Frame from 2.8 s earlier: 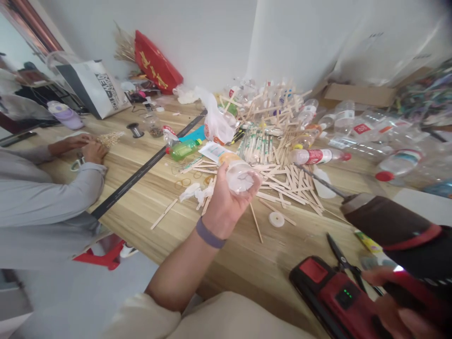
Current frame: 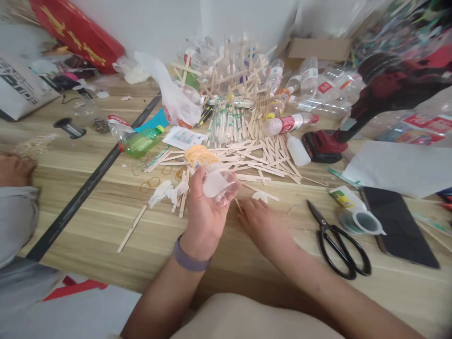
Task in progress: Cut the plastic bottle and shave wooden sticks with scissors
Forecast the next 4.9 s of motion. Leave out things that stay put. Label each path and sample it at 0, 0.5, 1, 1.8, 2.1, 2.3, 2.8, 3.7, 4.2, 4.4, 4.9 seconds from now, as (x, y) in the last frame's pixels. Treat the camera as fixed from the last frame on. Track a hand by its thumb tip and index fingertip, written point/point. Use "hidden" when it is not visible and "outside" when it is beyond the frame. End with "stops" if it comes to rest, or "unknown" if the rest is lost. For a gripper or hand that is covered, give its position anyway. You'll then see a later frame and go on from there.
clear plastic bottle with orange label: (212, 173) (204, 174) (213, 174) (232, 182) (233, 183) (234, 184) (163, 165) (216, 179) (219, 180) (232, 184) (245, 195)
thin round wooden stick: (239, 206) (284, 200) (273, 210) (256, 224) (266, 234) (262, 232) (261, 221) (286, 231) stops
black scissors: (335, 238) (335, 238) (335, 238) (335, 238) (335, 238) (335, 238) (335, 238) (335, 238) (335, 238) (335, 238) (363, 277)
left hand: (204, 165)/(215, 165) (196, 168)/(207, 170) (209, 171)/(216, 171) (218, 189)/(209, 175) (221, 190)/(210, 178) (223, 190)/(211, 176) (161, 169)/(173, 156) (202, 172)/(224, 170) (208, 175)/(222, 168) (216, 175)/(233, 172) (231, 183)/(239, 186)
right hand: (249, 212)/(243, 212) (307, 237)/(295, 222) unknown

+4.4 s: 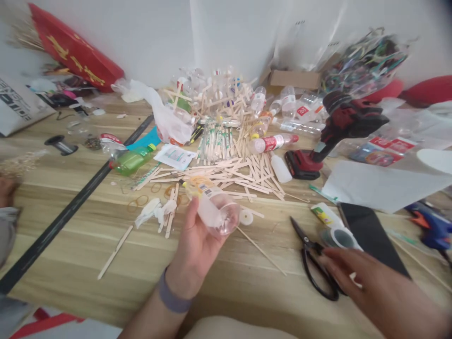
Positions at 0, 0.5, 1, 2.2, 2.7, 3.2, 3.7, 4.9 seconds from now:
clear plastic bottle with orange label: (213, 205) (225, 216) (225, 216) (220, 214) (227, 220) (224, 215) (219, 214) (229, 218)
black scissors: (313, 256) (331, 296) (291, 287) (281, 270) (279, 282) (284, 280) (290, 287) (289, 271)
left hand: (199, 195)/(214, 194) (211, 205)/(219, 207) (218, 208)/(223, 212) (217, 207)/(231, 208) (213, 206)/(227, 204) (213, 203)/(228, 203) (214, 206)/(218, 201) (219, 209)/(234, 203)

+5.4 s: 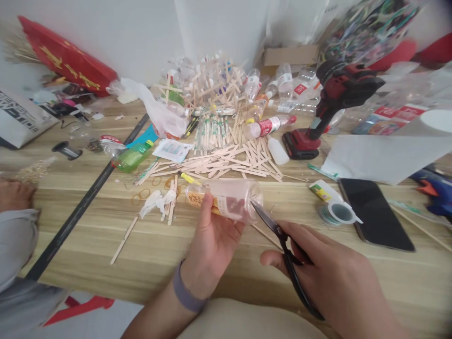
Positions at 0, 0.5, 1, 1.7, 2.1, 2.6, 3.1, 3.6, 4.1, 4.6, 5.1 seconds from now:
clear plastic bottle with orange label: (223, 200) (222, 199) (221, 200) (230, 203) (223, 197) (212, 195) (213, 196) (221, 197) (212, 196) stops
black scissors: (286, 250) (284, 249) (285, 250) (298, 224) (281, 227) (274, 248) (274, 243) (288, 241) (285, 257) stops
left hand: (210, 191)/(225, 184) (210, 192)/(222, 185) (212, 192)/(222, 187) (208, 190)/(235, 187) (218, 194)/(220, 182) (208, 190)/(212, 178) (212, 196)/(216, 182) (210, 193)/(220, 180) (212, 194)/(206, 177) (213, 198)/(206, 180) (207, 191)/(207, 176)
right hand: (265, 259)/(278, 232) (259, 256)/(275, 230) (262, 251)/(279, 231) (268, 236)/(275, 193) (252, 221)/(259, 198) (253, 246)/(266, 229) (253, 236)/(267, 233) (267, 237)/(276, 224) (259, 241)/(264, 243) stops

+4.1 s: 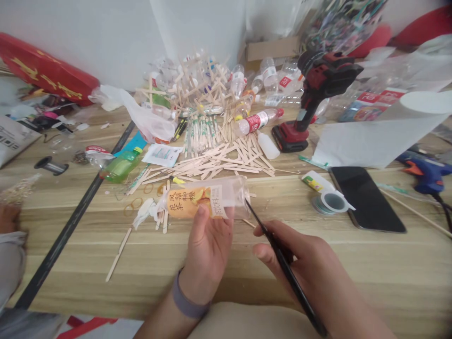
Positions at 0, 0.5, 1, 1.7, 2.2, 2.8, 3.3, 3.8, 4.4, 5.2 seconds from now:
clear plastic bottle with orange label: (203, 200) (202, 201) (203, 199) (206, 200) (207, 200) (205, 198) (210, 199) (205, 202) (204, 203) (218, 198)
left hand: (203, 198)/(195, 181) (204, 202)/(195, 184) (197, 196)/(197, 180) (201, 203)/(198, 183) (198, 198)/(198, 183) (198, 199)/(200, 185) (197, 193)/(213, 182) (201, 197)/(203, 182) (211, 202)/(202, 180) (205, 186)/(223, 184)
right hand: (251, 243)/(258, 243) (250, 247)/(255, 245) (252, 247)/(257, 246) (253, 250)/(266, 240) (250, 258)/(264, 241) (256, 249)/(264, 239) (249, 256)/(264, 238) (250, 256)/(260, 241) (253, 249)/(266, 243) (291, 254)/(249, 265)

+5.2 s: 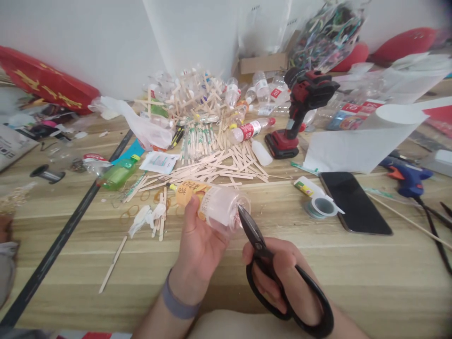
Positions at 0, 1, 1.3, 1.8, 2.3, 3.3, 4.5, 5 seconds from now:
clear plastic bottle with orange label: (212, 204) (201, 203) (198, 204) (198, 204) (198, 205) (193, 203) (186, 198) (189, 197)
black scissors: (272, 266) (262, 246) (273, 224) (267, 219) (270, 223) (264, 223) (255, 229) (252, 227)
left hand: (199, 192)/(217, 190) (186, 193)/(205, 188) (183, 193)/(200, 187) (183, 194)/(199, 188) (182, 195)/(200, 190) (182, 195)/(196, 185) (195, 190)/(193, 185) (199, 191)/(197, 187)
right hand: (278, 256)/(242, 269) (242, 251)/(251, 224) (260, 235)/(262, 208) (277, 223)/(259, 203) (255, 234)/(259, 207) (275, 221)/(257, 206) (234, 217)/(239, 221) (244, 225)/(247, 217)

